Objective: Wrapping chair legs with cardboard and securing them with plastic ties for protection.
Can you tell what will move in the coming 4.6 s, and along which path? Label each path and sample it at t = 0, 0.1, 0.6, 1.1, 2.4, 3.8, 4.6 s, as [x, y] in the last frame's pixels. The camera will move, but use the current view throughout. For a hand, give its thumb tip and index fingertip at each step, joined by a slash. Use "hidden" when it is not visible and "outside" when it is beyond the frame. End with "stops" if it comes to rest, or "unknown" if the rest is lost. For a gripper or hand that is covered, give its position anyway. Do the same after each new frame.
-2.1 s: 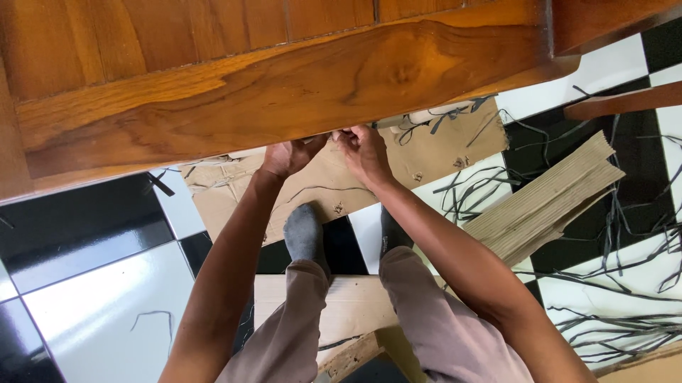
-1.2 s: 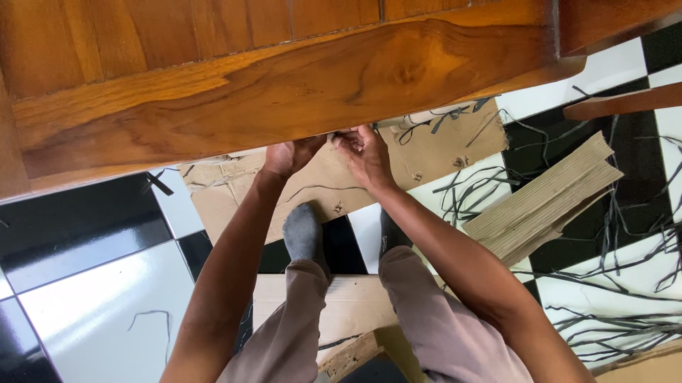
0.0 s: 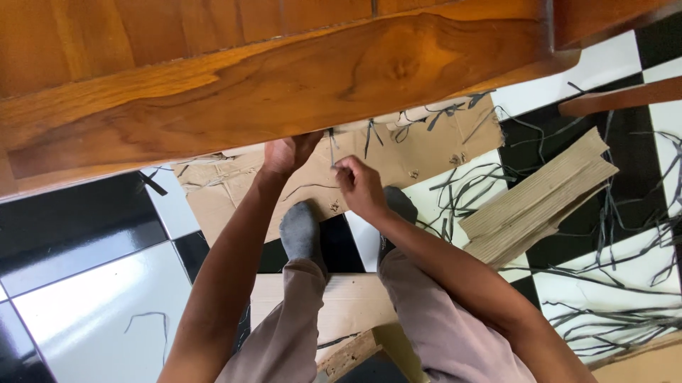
black plastic tie: [331, 141] [325, 113] stops
black plastic tie: hidden hidden hidden hidden [296, 175] [306, 123] [316, 148]
left hand: [316, 122]/[305, 122] [325, 124]/[315, 131] [303, 133]/[306, 126] [367, 202]/[369, 192] [291, 172]/[288, 179] [298, 126]/[285, 117] [290, 110]/[281, 88]
right hand: [336, 172]/[335, 170] [336, 182]/[333, 179] [363, 188]/[359, 185] [430, 179]/[431, 175] [319, 185]/[322, 182] [310, 126]/[311, 127] [305, 124]/[303, 128]

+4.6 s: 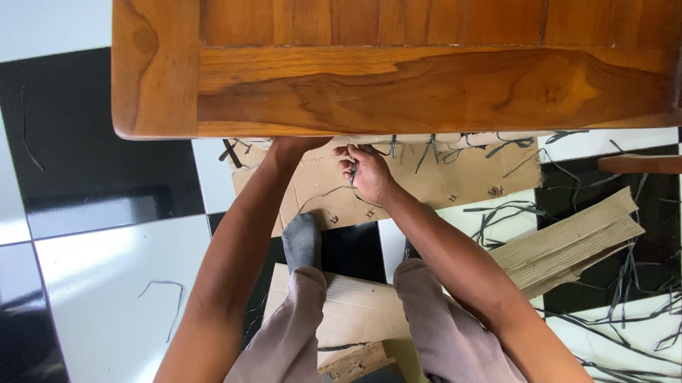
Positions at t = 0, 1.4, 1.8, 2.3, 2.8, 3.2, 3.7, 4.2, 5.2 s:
black plastic tie: [353, 170] [347, 136] [344, 137] [346, 135] [345, 136] [345, 138] [344, 139] [345, 140] [342, 145]
left hand: [337, 129]/[332, 107] [309, 113]/[334, 105] [311, 115]/[333, 104] [340, 132]/[339, 128] [340, 132]/[342, 128] [344, 130]/[347, 125] [341, 130]/[346, 122] [339, 129]/[343, 129] [343, 160]/[343, 162]
right hand: [348, 145]/[345, 149] [356, 139]/[348, 144] [353, 113]/[351, 128] [357, 108]/[353, 118] [369, 102]/[357, 109] [383, 127]/[386, 121] [352, 159]/[354, 148] [345, 145]/[345, 150] [340, 183]/[338, 195]

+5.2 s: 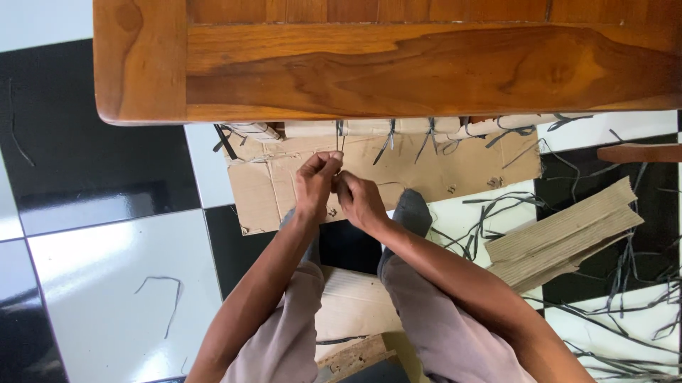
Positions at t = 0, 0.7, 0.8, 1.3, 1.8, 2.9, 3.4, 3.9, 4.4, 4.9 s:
left hand: [341, 156]/[341, 158] [345, 164]/[345, 166] [345, 164]/[345, 165] [338, 164]/[340, 153] [337, 157]/[341, 156] [345, 132]/[337, 133] [342, 129]/[335, 133] [341, 139]/[341, 130] [340, 119]/[332, 132] [336, 119]/[328, 128]
right hand: [338, 179]/[336, 191] [350, 143]/[352, 138] [340, 143]/[344, 133] [347, 142]/[345, 138] [348, 144]/[344, 142] [351, 131]/[359, 127] [348, 136]/[347, 133] [351, 134]/[351, 136] [350, 145]/[350, 144] [349, 153]/[351, 155]

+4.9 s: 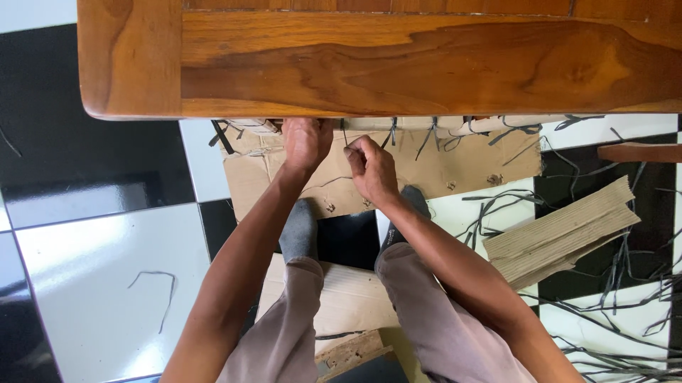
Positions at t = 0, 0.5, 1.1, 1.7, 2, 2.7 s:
left hand: [333, 116]/[324, 125] [327, 120]/[325, 128] [343, 125]/[338, 123] [344, 125]/[336, 125] [341, 125]/[334, 125] [336, 125]/[333, 125]
right hand: [346, 151]/[348, 153] [349, 155]/[351, 153] [355, 145]/[344, 132] [351, 133]/[347, 133] [350, 127]/[347, 122] [348, 133]/[347, 121]

